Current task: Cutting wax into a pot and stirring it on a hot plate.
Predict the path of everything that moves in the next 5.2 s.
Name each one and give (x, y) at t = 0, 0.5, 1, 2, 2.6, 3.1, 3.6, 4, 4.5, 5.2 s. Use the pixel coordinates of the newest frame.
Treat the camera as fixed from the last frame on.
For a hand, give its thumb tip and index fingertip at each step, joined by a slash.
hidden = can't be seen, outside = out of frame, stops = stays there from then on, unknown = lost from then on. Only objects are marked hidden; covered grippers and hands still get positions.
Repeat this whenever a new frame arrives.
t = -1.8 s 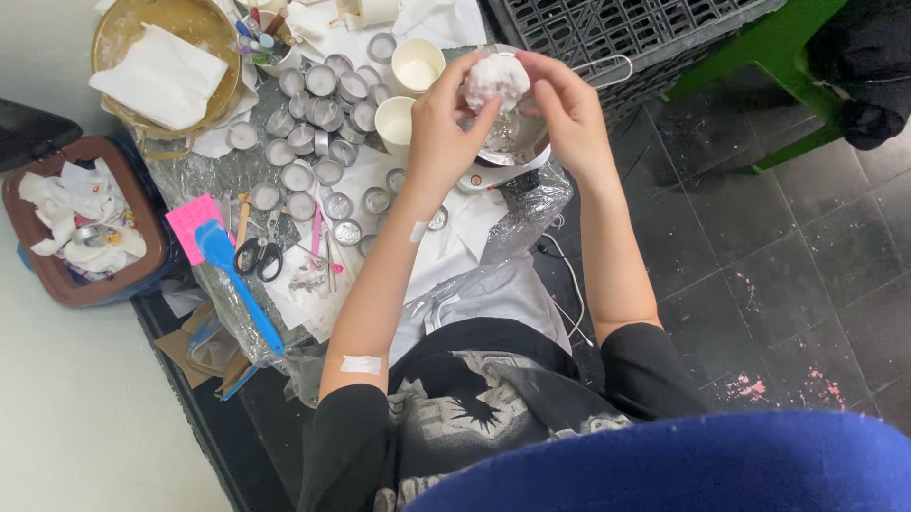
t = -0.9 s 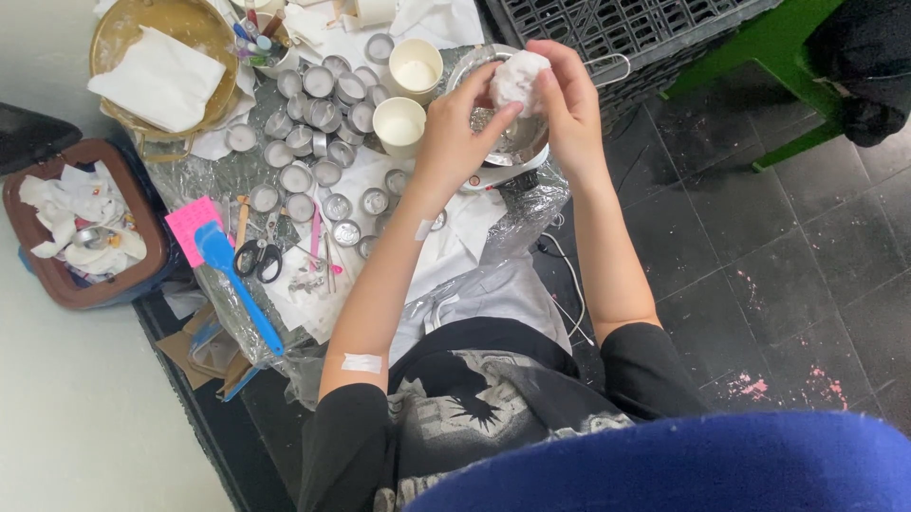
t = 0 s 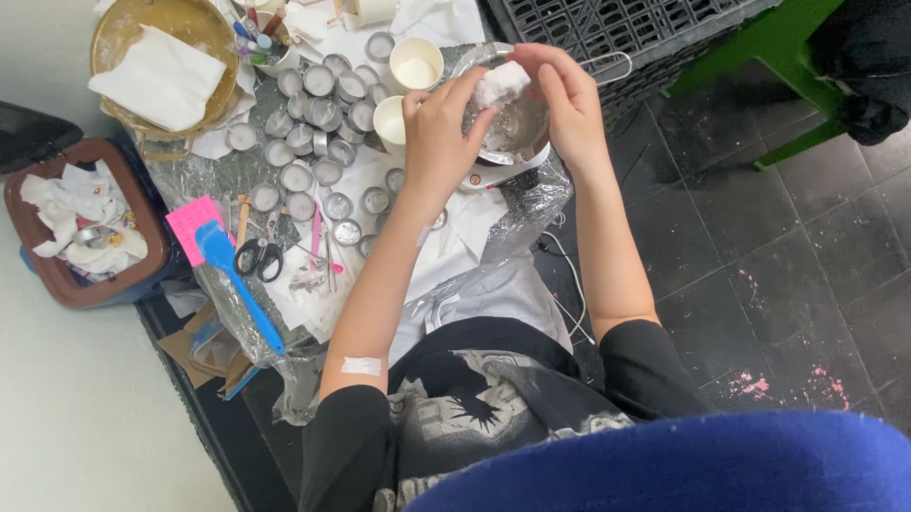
white wax lump: (501, 84) (502, 84) (510, 83) (510, 83) (498, 85) (519, 76) (520, 75) (509, 75) (505, 88) (466, 84)
left hand: (494, 110)/(483, 70) (497, 106)/(484, 66) (512, 99)/(501, 73) (513, 107)/(491, 71) (501, 106)/(486, 61) (495, 111)/(489, 112) (509, 108)/(493, 52) (503, 99)/(491, 62) (504, 105)/(495, 65) (465, 103)/(445, 73)
right hand: (544, 65)/(522, 49) (529, 77)/(508, 54) (523, 76)/(506, 57) (528, 66)/(506, 56) (525, 87)/(514, 59) (547, 75)/(541, 45) (547, 78)/(543, 44) (513, 100)/(512, 50) (513, 105)/(514, 66) (515, 93)/(516, 61)

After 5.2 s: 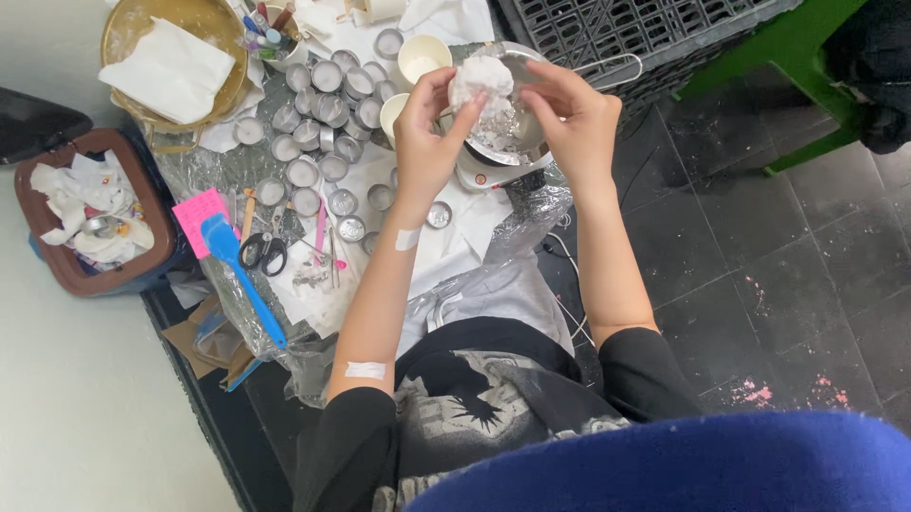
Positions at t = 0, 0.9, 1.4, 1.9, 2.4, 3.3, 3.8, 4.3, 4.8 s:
white wax lump: (481, 84) (224, 273) (210, 294) (214, 285) (251, 264) (349, 222) (359, 204) (462, 128) (495, 117)
black-handled scissors: (269, 240) (269, 240) (269, 240) (251, 237) (358, 148) (421, 192) (432, 209) (526, 185) (511, 172)
left hand: (480, 102)/(461, 72) (224, 281)/(204, 271) (204, 299)/(197, 291) (206, 292)/(201, 282) (237, 273)/(233, 253) (337, 226)/(336, 209) (352, 206)/(339, 181) (461, 122)/(467, 98) (499, 110)/(496, 87)
right hand: (529, 94)/(531, 62) (307, 243)/(289, 225) (251, 286)/(234, 273) (235, 262)/(204, 254) (331, 165)/(333, 141) (428, 190)/(426, 194) (434, 235)/(407, 218) (531, 226)/(495, 194) (524, 209)/(504, 205)

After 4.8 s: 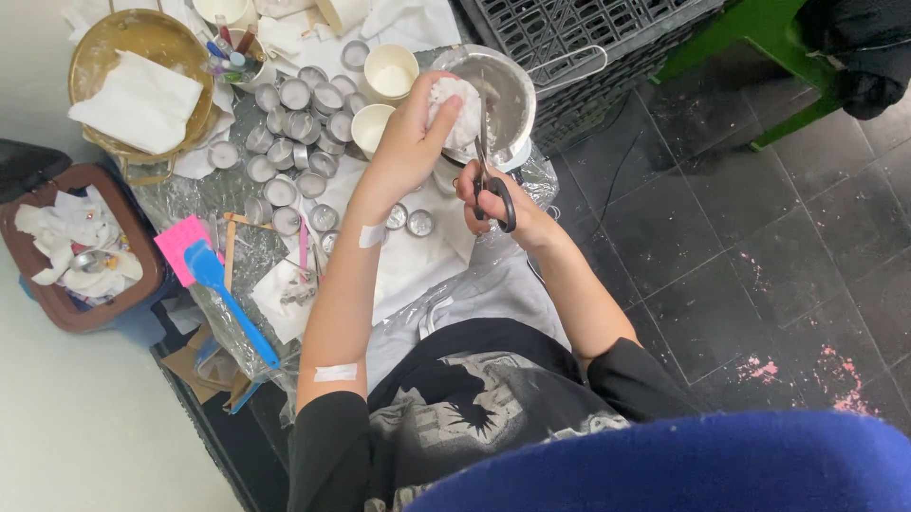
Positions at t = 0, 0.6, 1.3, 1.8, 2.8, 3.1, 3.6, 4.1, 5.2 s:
white wax lump: (454, 111) (459, 107) (458, 107) (459, 102) (459, 94) (458, 92) (458, 88) (453, 84) (476, 98)
black-handled scissors: (484, 164) (484, 172) (480, 175) (476, 171) (489, 162) (487, 166) (489, 167) (495, 169) (505, 169)
left hand: (456, 103)/(452, 81) (459, 102)/(455, 76) (460, 102)/(452, 73) (463, 97)/(447, 65) (464, 122)/(454, 56) (487, 119)/(455, 55) (483, 119)/(453, 46) (477, 116)/(456, 49) (497, 143)/(478, 62)
right hand: (487, 200)/(472, 197) (461, 199)/(474, 197) (457, 201)/(447, 198) (466, 190)/(457, 203) (468, 188)/(476, 197) (468, 186)/(473, 198) (469, 191)/(469, 203) (479, 195)/(473, 203) (483, 191)/(491, 203)

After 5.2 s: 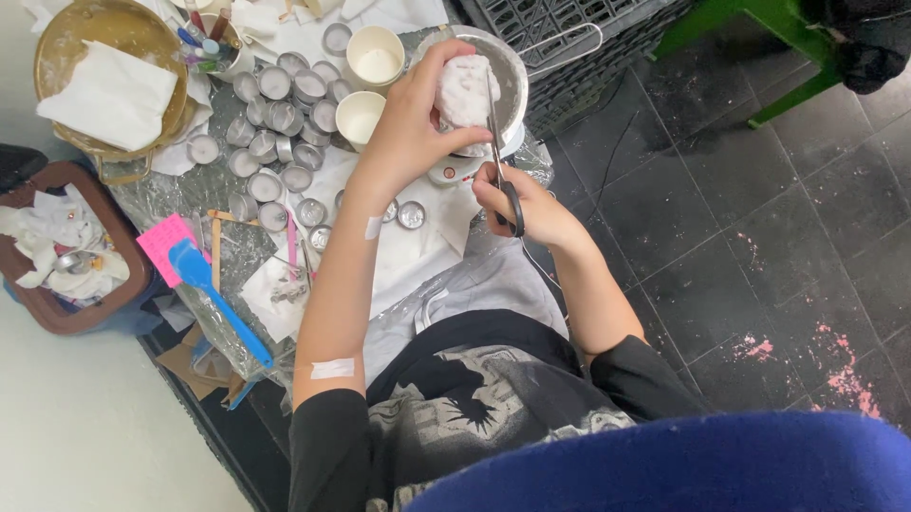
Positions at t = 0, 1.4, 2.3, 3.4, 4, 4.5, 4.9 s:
white wax lump: (465, 91) (463, 96) (445, 82) (456, 78) (446, 73) (455, 83) (457, 81)
left hand: (489, 137)/(467, 54) (491, 140)/(469, 57) (461, 122)/(446, 38) (471, 101)/(465, 44) (460, 96)/(453, 35) (462, 79)/(457, 49) (466, 86)/(457, 46)
right hand: (476, 186)/(485, 199) (465, 176)/(475, 192) (503, 151)/(490, 190) (471, 167)/(485, 185) (484, 194)/(470, 168) (459, 176)/(455, 191) (461, 171)/(457, 193)

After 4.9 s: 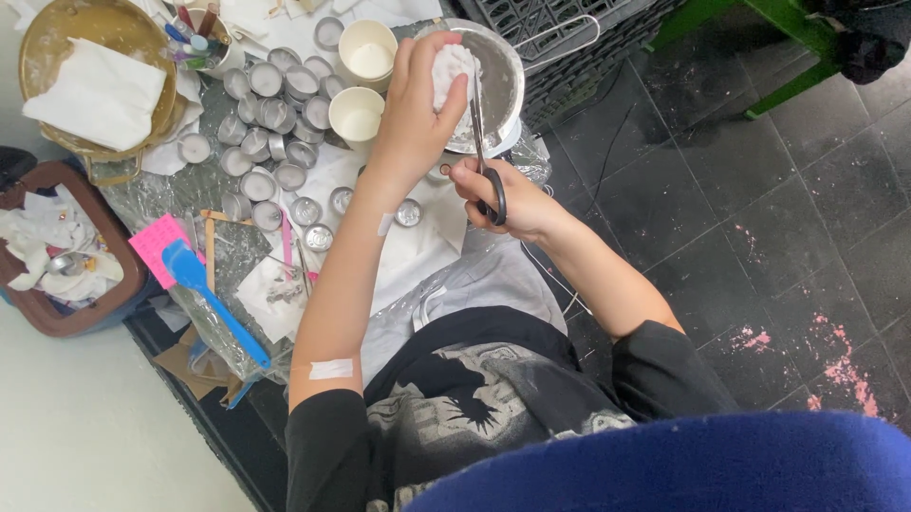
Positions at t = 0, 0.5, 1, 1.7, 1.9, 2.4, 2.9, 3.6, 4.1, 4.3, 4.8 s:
black-handled scissors: (480, 152) (492, 146) (495, 152) (490, 155) (492, 154) (492, 152) (509, 158) (496, 150) stops
left hand: (462, 81)/(453, 40) (445, 76)/(439, 33) (446, 81)/(451, 59) (445, 78)/(445, 46) (448, 77)/(443, 41) (446, 73)/(425, 28) (445, 62)/(426, 31) (446, 64)/(432, 39) (449, 62)/(431, 39) (449, 63)/(431, 45) (451, 75)/(432, 39)
right hand: (457, 167)/(454, 190) (503, 141)/(476, 184) (502, 157)/(470, 188) (469, 171)/(478, 195) (471, 171)/(477, 191) (500, 153)/(484, 192) (490, 180)/(495, 186) (462, 192)/(496, 163) (467, 167)/(487, 172) (470, 171)/(489, 174) (476, 175)/(491, 193)

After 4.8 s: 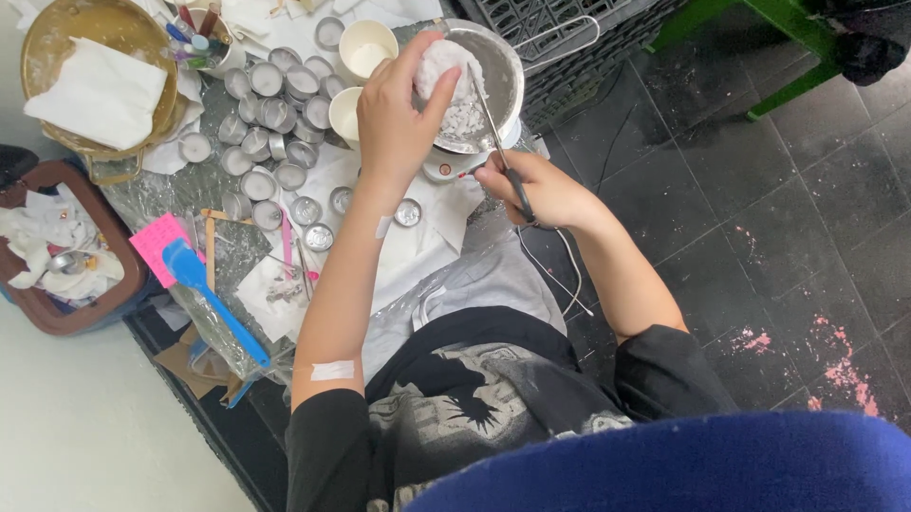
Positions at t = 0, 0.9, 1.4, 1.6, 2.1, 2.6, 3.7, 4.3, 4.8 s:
right hand: (479, 174)/(493, 192) (480, 181)/(500, 180) (490, 160)/(498, 184) (487, 163)/(499, 177) (474, 176)/(504, 172) (471, 169)/(491, 178) (490, 180)/(493, 189) stops

